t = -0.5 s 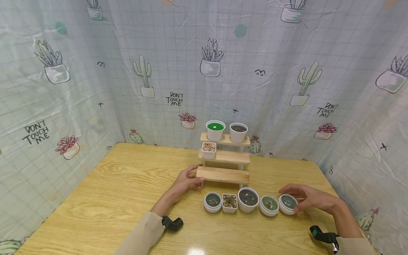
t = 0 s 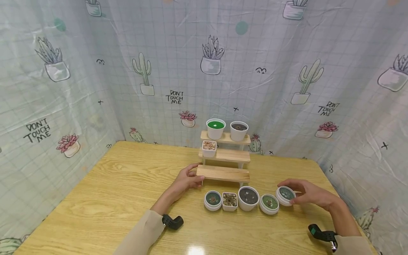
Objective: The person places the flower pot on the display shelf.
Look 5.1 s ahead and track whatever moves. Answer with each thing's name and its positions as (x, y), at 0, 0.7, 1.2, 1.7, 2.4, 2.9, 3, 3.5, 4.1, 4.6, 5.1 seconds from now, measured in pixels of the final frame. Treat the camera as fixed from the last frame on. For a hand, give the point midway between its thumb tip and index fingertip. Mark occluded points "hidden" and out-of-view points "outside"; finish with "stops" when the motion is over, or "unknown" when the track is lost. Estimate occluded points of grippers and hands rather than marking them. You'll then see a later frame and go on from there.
small round white pot with blue-gray filling: (286, 196) (278, 183) (273, 175) (271, 171) (258, 164) (250, 160) (250, 159) (242, 154) (232, 152) (229, 151) (227, 150)
right hand: (283, 194) (276, 181) (269, 172) (267, 168) (254, 161) (247, 158) (246, 157) (238, 152) (229, 150) (227, 149) (225, 149)

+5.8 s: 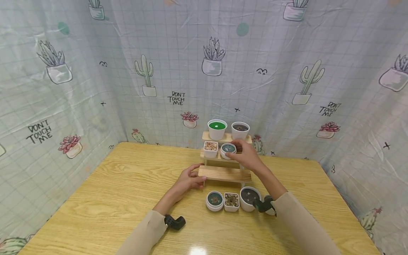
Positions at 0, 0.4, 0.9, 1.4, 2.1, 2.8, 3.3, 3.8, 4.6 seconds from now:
right hand: (227, 149) (227, 149) (232, 150) (248, 158) (260, 175) (268, 187) (269, 194) (268, 202) (268, 205)

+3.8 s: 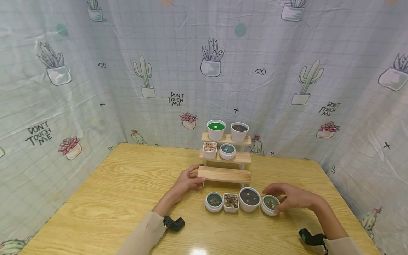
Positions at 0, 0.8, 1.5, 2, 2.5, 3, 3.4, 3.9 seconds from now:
small round white pot with olive-green filling: (270, 205) (270, 205) (272, 204) (273, 203) (274, 201) (274, 198) (272, 193) (271, 188)
right hand: (267, 202) (268, 205) (269, 204) (270, 203) (271, 200) (271, 197) (269, 192) (267, 187)

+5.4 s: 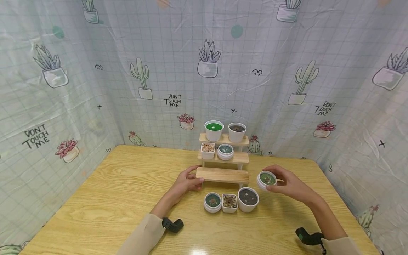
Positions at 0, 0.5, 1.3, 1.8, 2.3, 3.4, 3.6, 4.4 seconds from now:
small round white pot with olive-green filling: (267, 181) (266, 177) (262, 169) (255, 163) (250, 155) (244, 153) stops
right hand: (264, 180) (263, 177) (258, 167) (252, 161) (248, 154) (243, 151) stops

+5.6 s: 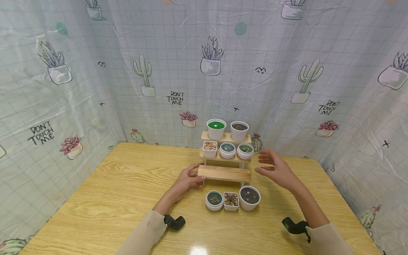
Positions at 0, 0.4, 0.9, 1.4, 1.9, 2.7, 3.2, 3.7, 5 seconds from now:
right hand: (256, 160) (257, 166) (256, 172) (254, 180) (252, 183) (250, 193) stops

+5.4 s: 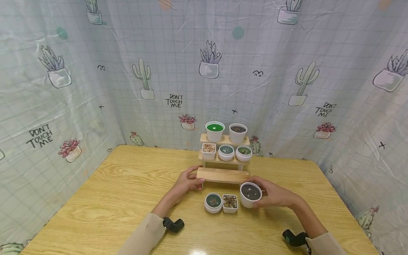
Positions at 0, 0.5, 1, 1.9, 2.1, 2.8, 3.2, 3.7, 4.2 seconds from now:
large round white pot with dark gray filling: (251, 195) (251, 190) (251, 187) (244, 182) (241, 179) (226, 173) (219, 170) (213, 169) (210, 169)
right hand: (247, 194) (247, 190) (247, 186) (240, 180) (236, 178) (222, 172) (216, 169) (210, 168) (207, 168)

